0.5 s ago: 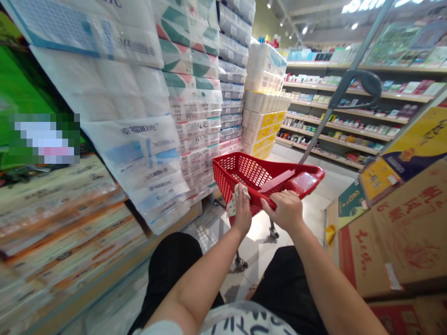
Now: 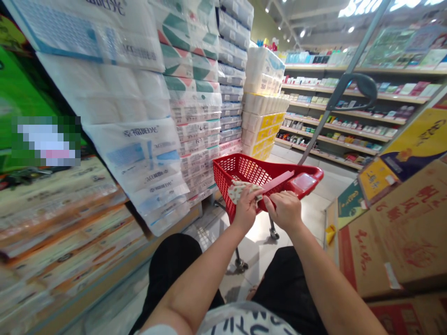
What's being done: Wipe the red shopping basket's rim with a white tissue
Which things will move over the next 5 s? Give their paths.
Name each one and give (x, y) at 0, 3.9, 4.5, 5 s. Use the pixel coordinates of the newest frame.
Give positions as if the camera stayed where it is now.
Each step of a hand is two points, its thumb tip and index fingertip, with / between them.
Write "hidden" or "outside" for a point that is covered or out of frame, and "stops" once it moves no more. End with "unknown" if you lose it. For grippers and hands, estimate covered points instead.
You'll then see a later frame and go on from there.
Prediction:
red shopping basket cart: (258, 181) (276, 190) (286, 189) (283, 186)
white tissue: (237, 192) hidden (253, 187) (254, 184)
right hand: (265, 197)/(271, 206) (253, 206)/(259, 210) (271, 196)/(271, 201) (264, 196)/(264, 199)

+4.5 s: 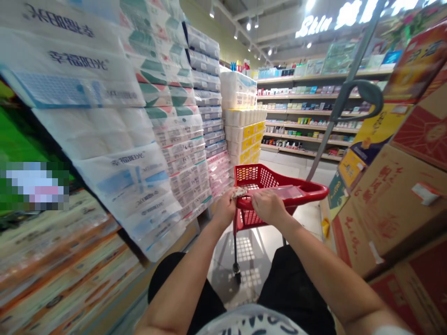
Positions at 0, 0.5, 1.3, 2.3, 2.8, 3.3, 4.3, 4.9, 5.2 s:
red shopping basket cart: (265, 191) (263, 188) (263, 193) (254, 190) (248, 190) (247, 191) stops
white tissue: (237, 194) (237, 191) (249, 192) (236, 188) (244, 184) (246, 183) (229, 191) hidden hidden
right hand: (254, 199)/(255, 204) (248, 200)/(249, 203) (258, 200)/(252, 185) (236, 199)/(233, 194) (249, 186)/(243, 185) (248, 189)/(243, 187) (227, 192)/(230, 195) stops

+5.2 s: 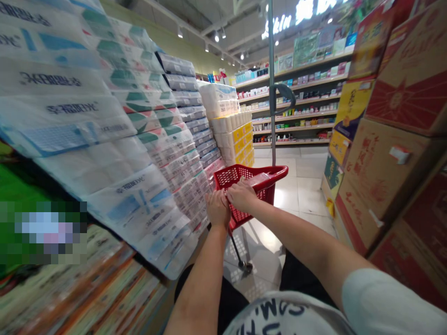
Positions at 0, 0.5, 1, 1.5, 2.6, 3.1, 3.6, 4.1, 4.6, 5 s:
right hand: (228, 195)/(231, 197) (228, 194)/(232, 198) (229, 195)/(230, 196) (228, 194)/(230, 196) (228, 194)/(233, 198) (229, 195)/(232, 197) (233, 194)/(232, 194) (240, 187)/(238, 186) (242, 186)/(238, 185) (241, 188)/(239, 188)

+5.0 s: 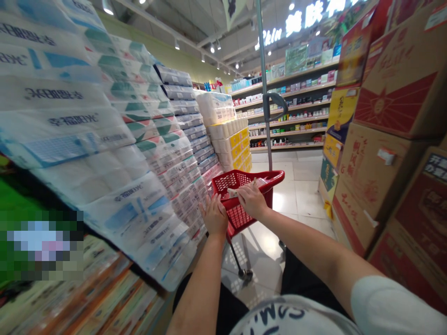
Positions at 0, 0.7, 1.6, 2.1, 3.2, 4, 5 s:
white tissue: (233, 193) (237, 187) (237, 190) (247, 194) (242, 186) (230, 194) (229, 199)
right hand: (239, 193)/(237, 193) (241, 188)/(243, 191) (243, 191)/(241, 192) (242, 184)/(246, 190) (247, 189)/(243, 183) (234, 198)/(229, 194) (233, 205)/(226, 198)

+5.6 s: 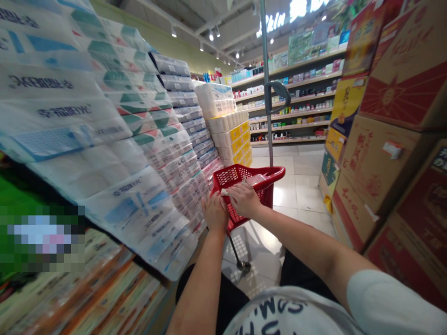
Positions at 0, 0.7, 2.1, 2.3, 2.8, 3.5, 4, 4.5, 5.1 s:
white tissue: (227, 192) (235, 190) (245, 189) (248, 192) (252, 195) (250, 191) stops
right hand: (231, 197)/(226, 192) (239, 196)/(232, 188) (248, 192)/(242, 184) (247, 185)/(243, 181) (249, 182)/(246, 178) (253, 185)/(248, 178) (256, 186)/(248, 179) (256, 184)/(249, 178) (244, 183)/(244, 182)

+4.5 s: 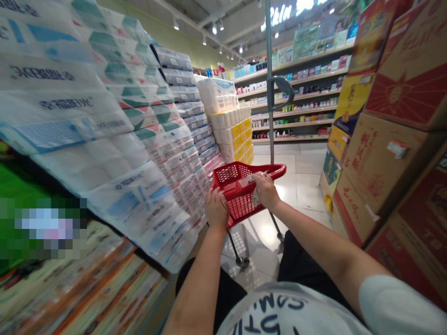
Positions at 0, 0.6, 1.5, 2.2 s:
white tissue: (254, 189) (251, 187) (273, 189) (253, 179)
right hand: (257, 181)/(249, 175) (244, 180)/(244, 179) (267, 183)/(260, 177) (255, 181)/(258, 178)

